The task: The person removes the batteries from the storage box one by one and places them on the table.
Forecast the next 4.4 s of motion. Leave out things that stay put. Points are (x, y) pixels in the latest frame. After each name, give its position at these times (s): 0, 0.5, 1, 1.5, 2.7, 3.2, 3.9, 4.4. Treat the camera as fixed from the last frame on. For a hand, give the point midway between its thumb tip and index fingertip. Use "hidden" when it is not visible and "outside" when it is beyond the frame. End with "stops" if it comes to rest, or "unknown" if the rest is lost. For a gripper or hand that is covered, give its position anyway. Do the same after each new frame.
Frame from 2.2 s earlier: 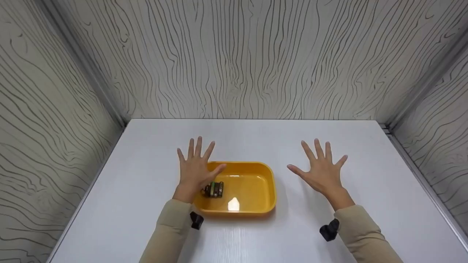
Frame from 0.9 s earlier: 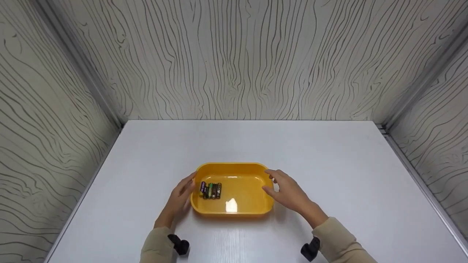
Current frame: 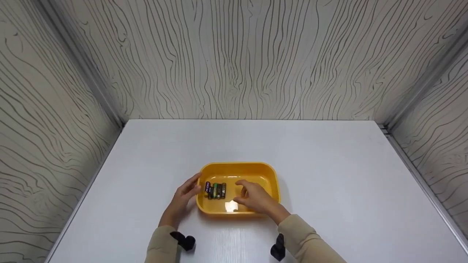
black and silver battery: (224, 191) (224, 191) (224, 191) (224, 190) (231, 187) (239, 187) (264, 188) (281, 182)
right hand: (240, 198) (232, 197) (229, 198) (229, 198) (235, 194) (243, 194) (267, 195) (284, 190)

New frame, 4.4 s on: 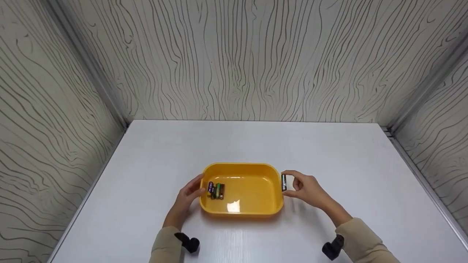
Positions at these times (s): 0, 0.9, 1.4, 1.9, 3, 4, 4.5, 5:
black and silver battery: (284, 182) (291, 192) (291, 193) (290, 194) (285, 196) hidden hidden hidden
right hand: (287, 190) (293, 200) (295, 202) (294, 201) (279, 184) (243, 194) (233, 200) (227, 199)

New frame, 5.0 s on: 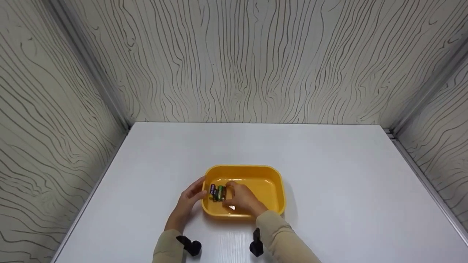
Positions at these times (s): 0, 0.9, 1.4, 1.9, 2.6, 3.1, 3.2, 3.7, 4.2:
red and black battery: (224, 193) (226, 193) (227, 192) (233, 190) (250, 189) (264, 185) (269, 184) (286, 182) (292, 186)
right hand: (229, 201) (230, 203) (231, 202) (237, 200) (253, 196) (268, 193) (273, 192) (289, 191) (296, 193)

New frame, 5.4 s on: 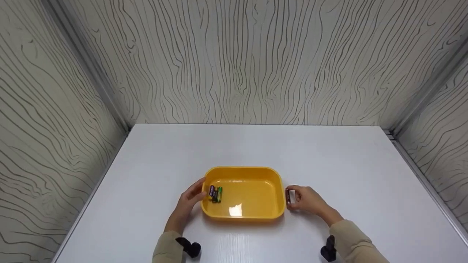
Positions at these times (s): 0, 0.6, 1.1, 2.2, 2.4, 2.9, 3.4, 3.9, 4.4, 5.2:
right hand: (291, 204) (291, 200) (286, 193) (249, 203) (243, 204) (235, 207) (231, 203) (227, 201) stops

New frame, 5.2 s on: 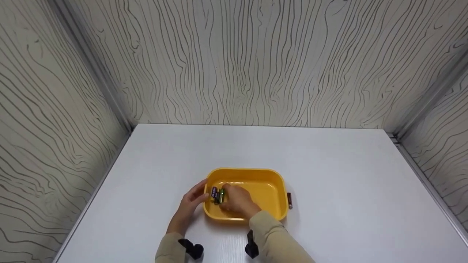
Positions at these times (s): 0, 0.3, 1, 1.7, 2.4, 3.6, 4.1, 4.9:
green battery: (222, 196) (223, 196) (234, 193) (254, 192) (276, 190) (298, 198) (296, 200) (296, 201)
right hand: (227, 205) (229, 205) (238, 202) (258, 200) (280, 198) (302, 206) (300, 208) (296, 202)

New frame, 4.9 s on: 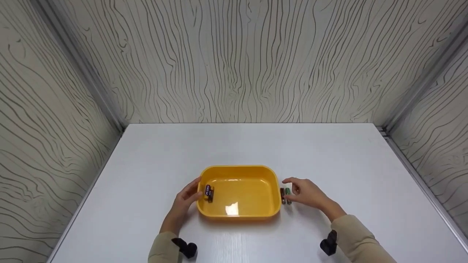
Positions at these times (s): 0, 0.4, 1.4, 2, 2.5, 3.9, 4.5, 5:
right hand: (289, 196) (284, 192) (257, 199) (246, 203) (236, 202) (216, 200) stops

